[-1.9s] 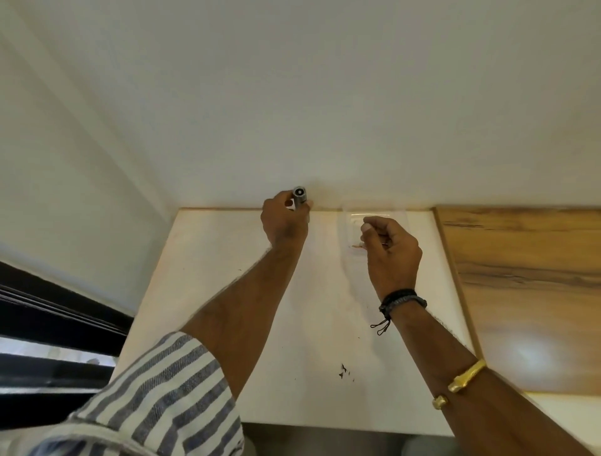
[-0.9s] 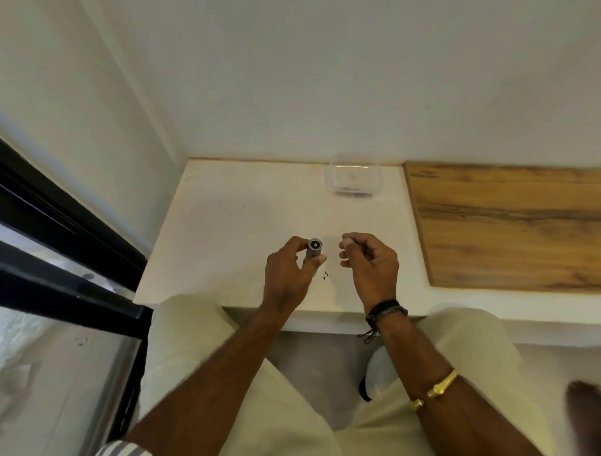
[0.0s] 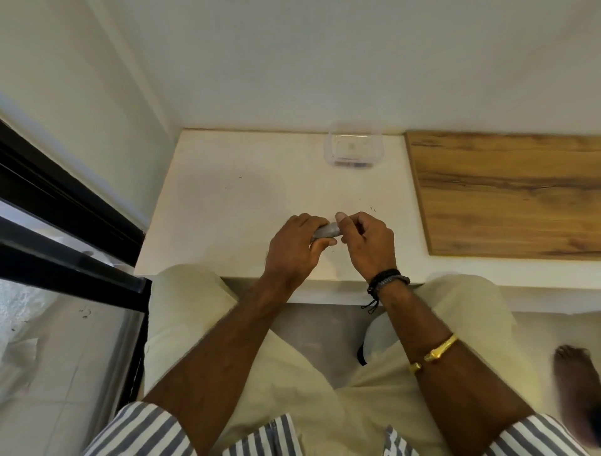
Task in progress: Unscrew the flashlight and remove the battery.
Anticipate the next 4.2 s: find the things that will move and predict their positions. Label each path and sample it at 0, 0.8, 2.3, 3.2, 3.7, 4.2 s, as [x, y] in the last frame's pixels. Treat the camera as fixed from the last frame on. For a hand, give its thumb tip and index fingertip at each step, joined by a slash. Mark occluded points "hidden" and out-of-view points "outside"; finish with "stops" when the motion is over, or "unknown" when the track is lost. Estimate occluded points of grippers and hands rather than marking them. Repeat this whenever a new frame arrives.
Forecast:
right hand: [342, 212]/[341, 226] [336, 226]/[334, 222] [337, 219]/[337, 223] [337, 237]/[333, 221] stops

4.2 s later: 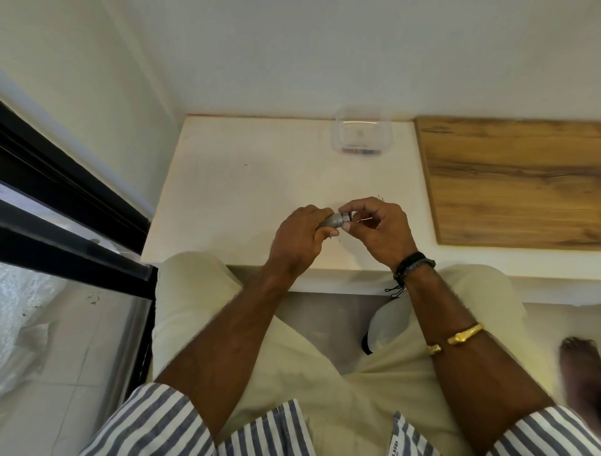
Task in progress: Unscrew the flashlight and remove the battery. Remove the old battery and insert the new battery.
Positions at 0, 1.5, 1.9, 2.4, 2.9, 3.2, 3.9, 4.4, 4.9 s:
silver flashlight body: [330, 221] [323, 212] [333, 218] [322, 211] [306, 200] stops
flashlight tail cap: [347, 217] [367, 204] [370, 210] stops
black battery holder: hidden hidden [340, 221] [343, 215] [351, 207] [350, 206] [348, 205] [337, 217] [333, 227]
copper AAA battery: hidden hidden hidden [342, 214] [351, 204] [350, 203] [349, 202] [337, 214] [336, 226]
left hand: [333, 224]/[331, 214] [328, 218]/[326, 206] [322, 221]/[331, 211] [319, 218]/[324, 205] [310, 206]/[308, 192] [311, 205]/[308, 191] [315, 195]/[306, 187] [325, 210]/[328, 204] [327, 215]/[331, 218]
right hand: [345, 223]/[342, 211] [367, 203]/[369, 200] [347, 216]/[340, 215] [355, 218]/[354, 212] [363, 212]/[363, 208] [362, 211]/[362, 208] [361, 210]/[362, 208] [348, 222]/[345, 219] [347, 233]/[342, 224]

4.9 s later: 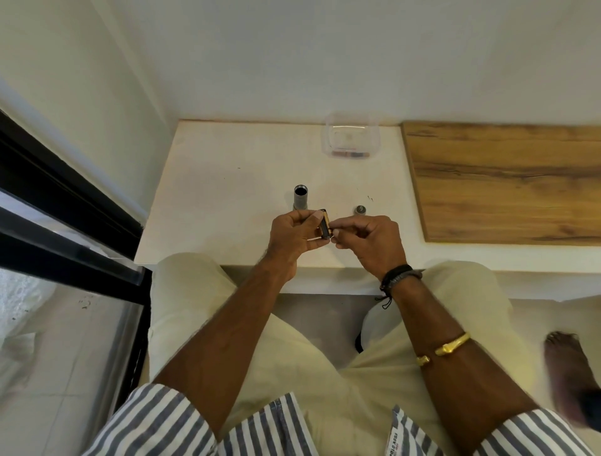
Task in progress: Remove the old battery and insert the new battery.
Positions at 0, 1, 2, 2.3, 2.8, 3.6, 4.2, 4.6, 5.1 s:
black battery holder: [325, 226] [323, 230] [322, 223] [325, 224] [331, 228] [337, 232] [324, 225] [325, 232] [330, 228]
copper AAA battery: [328, 224] [326, 227] [369, 209] stops
copper AAA battery: hidden hidden [324, 220] [326, 223] [334, 227] [342, 232] [344, 217] [383, 201] [379, 209]
left hand: [319, 214]/[322, 217] [318, 219]/[319, 223] [318, 220]/[327, 213] [320, 221]/[331, 212] [326, 225]/[327, 213] [332, 228]/[337, 214] [319, 223]/[320, 211] [321, 225]/[321, 218] [324, 224]/[333, 213]
right hand: [339, 231]/[334, 222] [335, 234]/[326, 228] [374, 214]/[374, 210] [372, 217]/[372, 213] [338, 223]/[336, 219] [342, 231]/[341, 227] [353, 210]/[353, 208] [388, 210]/[390, 202] [379, 216]/[381, 212]

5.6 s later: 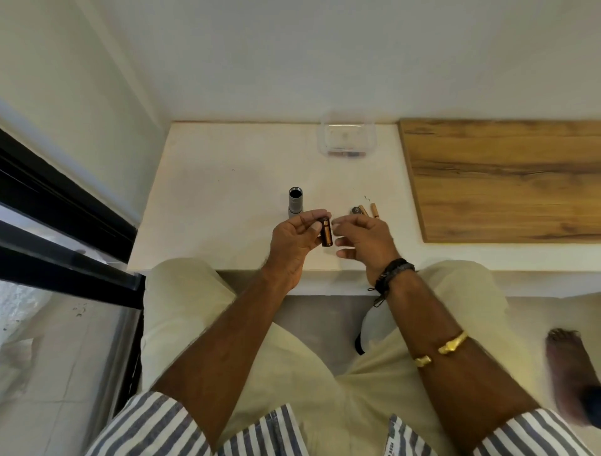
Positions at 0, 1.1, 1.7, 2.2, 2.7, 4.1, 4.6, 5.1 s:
black battery holder: [326, 231] [335, 240] [332, 234] [326, 232] [327, 231] stops
copper AAA battery: [328, 231] [338, 241] [341, 221] [378, 203] [380, 210] stops
silver battery with orange end: hidden hidden hidden hidden hidden hidden [348, 126] [344, 192]
left hand: [318, 226]/[323, 216] [328, 235]/[336, 220] [325, 228]/[325, 218] [319, 231]/[321, 223] [320, 232]/[322, 222] [324, 224]/[329, 218] stops
right hand: [335, 227]/[333, 225] [340, 241]/[336, 232] [338, 221]/[338, 222] [381, 210]/[386, 205] [382, 217]/[384, 213] [348, 143]/[335, 145] [350, 129]/[337, 130] [345, 201]/[342, 184]

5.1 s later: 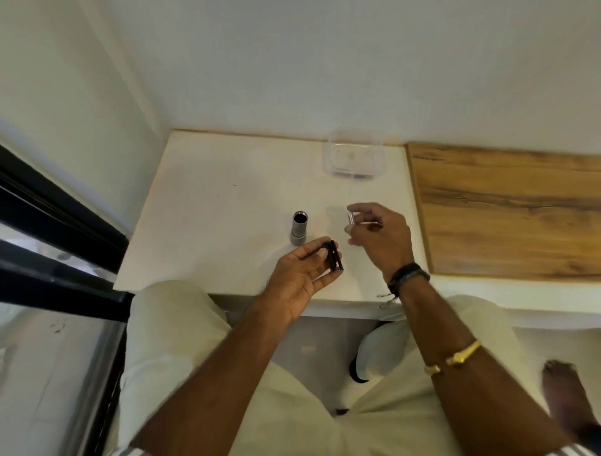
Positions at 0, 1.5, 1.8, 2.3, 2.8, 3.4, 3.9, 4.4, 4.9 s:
silver battery with orange end: [351, 219] [328, 254] [329, 254] [329, 254] [330, 251] [321, 248] hidden hidden hidden
copper AAA battery: [343, 174] [343, 174] [343, 174] [343, 174] [345, 170] [347, 167] [343, 240] [332, 255] [331, 257]
right hand: [352, 229]/[349, 211] [334, 266]/[331, 261] [343, 251]/[339, 247] [360, 160]/[357, 157] [350, 164]/[340, 167] [353, 171]/[345, 163] [351, 250]/[350, 238] [344, 261]/[336, 251] [343, 264]/[337, 260]

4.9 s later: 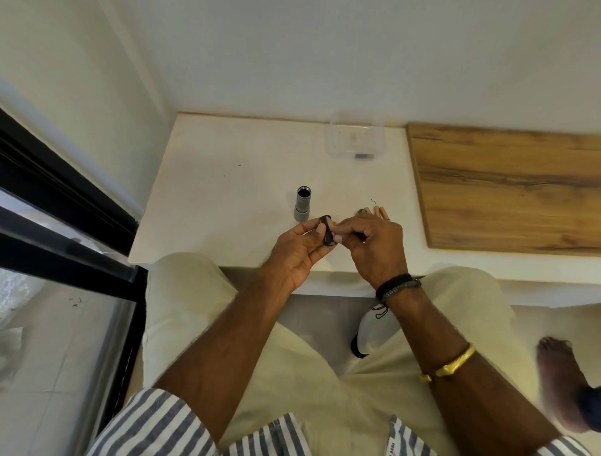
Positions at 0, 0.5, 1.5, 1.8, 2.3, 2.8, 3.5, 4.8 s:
dark AAA battery: [363, 156] [363, 156] [363, 156] [362, 147] [359, 131] [348, 214] [348, 228] [338, 237]
right hand: [343, 234]/[338, 230] [342, 234]/[335, 230] [364, 146]/[359, 140] [362, 143]/[355, 149] [361, 133]/[356, 132] [356, 215]/[352, 211] [354, 219]/[356, 212] [342, 230]/[343, 227]

